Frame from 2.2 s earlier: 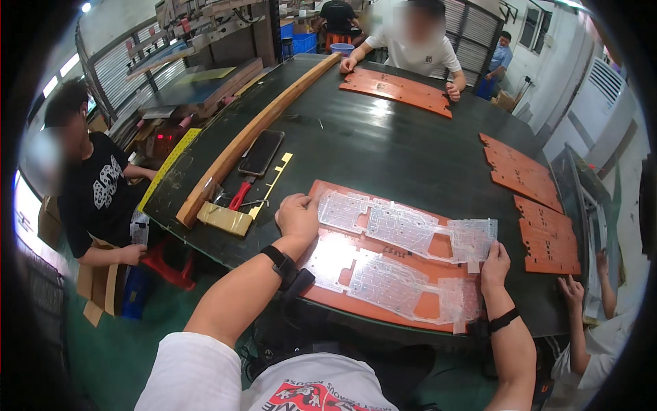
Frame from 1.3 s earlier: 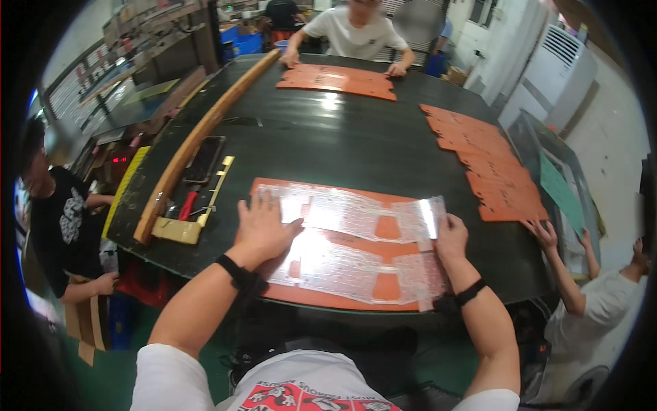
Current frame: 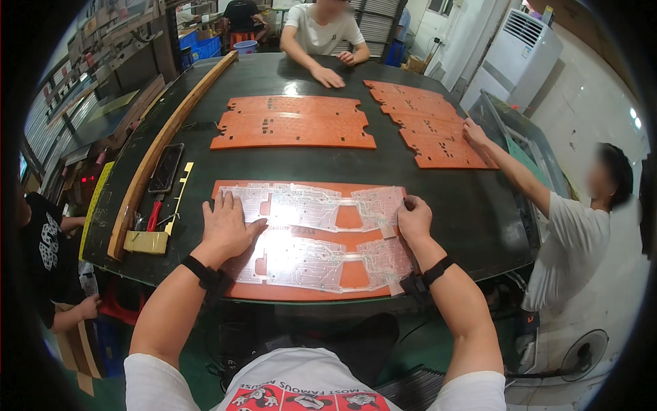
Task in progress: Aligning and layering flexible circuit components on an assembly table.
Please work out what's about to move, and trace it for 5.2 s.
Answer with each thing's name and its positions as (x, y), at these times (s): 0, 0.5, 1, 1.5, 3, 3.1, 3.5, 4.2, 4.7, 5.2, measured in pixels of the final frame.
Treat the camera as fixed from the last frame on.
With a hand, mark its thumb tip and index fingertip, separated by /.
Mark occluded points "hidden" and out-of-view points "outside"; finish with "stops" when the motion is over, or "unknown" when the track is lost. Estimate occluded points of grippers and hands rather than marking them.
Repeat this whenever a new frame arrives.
left hand: (262, 223)/(233, 197) (262, 222)/(231, 198) (327, 240)/(305, 203) (287, 235)/(269, 197) (258, 230)/(239, 194) (258, 227)/(239, 193) (262, 219)/(252, 187) (248, 219)/(241, 188) (292, 289)/(285, 247) (242, 285)/(227, 236)
right hand: (401, 204)/(404, 200) (379, 225)/(385, 204) (380, 217)/(384, 207) (383, 214)/(385, 207) (341, 221)/(364, 192) (333, 217)/(357, 189) (268, 223)/(274, 189) (380, 209)/(395, 182) (347, 256)/(356, 220) (376, 257)/(398, 224)

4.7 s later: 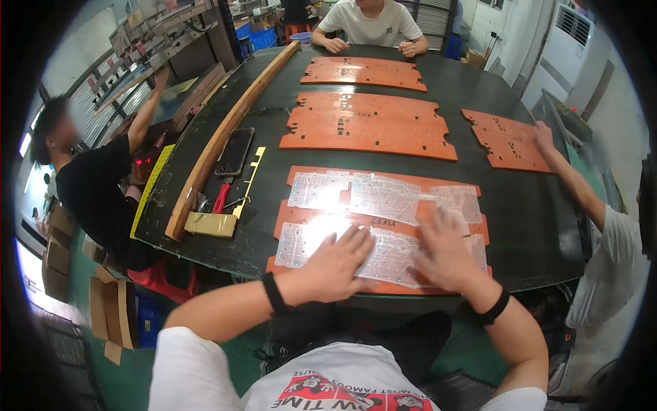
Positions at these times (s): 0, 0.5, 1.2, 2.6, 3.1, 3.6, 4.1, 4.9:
translucent flexible circuit sheet: (386, 197) (386, 197) (403, 207) (386, 200) (386, 206) (388, 207) (389, 198) (389, 198)
left hand: (363, 279)/(361, 237) (312, 271)/(301, 221) (467, 203)/(476, 202) (408, 172)/(412, 173) (409, 173)/(414, 176) (448, 180)/(457, 175) (323, 199)/(323, 162) (339, 230)/(320, 184)
right hand: (421, 251)/(433, 215) (447, 254)/(471, 223) (505, 241)/(497, 234) (441, 198)/(439, 196) (439, 195)/(440, 195) (469, 180)/(465, 184) (512, 213)/(512, 211) (362, 212)/(377, 178)

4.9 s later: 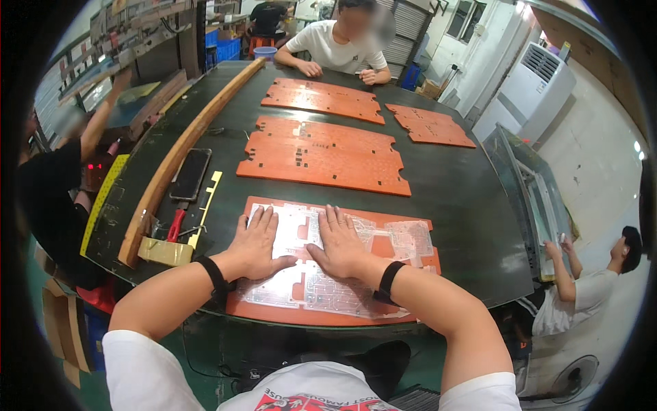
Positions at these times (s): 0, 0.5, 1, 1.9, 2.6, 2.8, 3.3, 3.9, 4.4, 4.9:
translucent flexible circuit sheet: (339, 231) (339, 231) (339, 231) (339, 231) (339, 231) (339, 231) (339, 231) (339, 231) (336, 234) (398, 215)
left hand: (291, 261)/(270, 214) (286, 266)/(267, 215) (281, 257)/(264, 212) (381, 307)/(365, 263) (260, 286)/(232, 249) (260, 290)/(230, 253) (300, 320)/(282, 277) (424, 395)/(457, 374) outside outside
right hand: (313, 243)/(327, 210) (375, 245)/(389, 215) (428, 240)/(446, 225) (405, 283)/(424, 253) (435, 268)/(439, 247) (382, 278)/(384, 262) (256, 210)/(279, 212) (232, 187)/(256, 191) (264, 219)/(281, 214) (446, 147)/(453, 149)

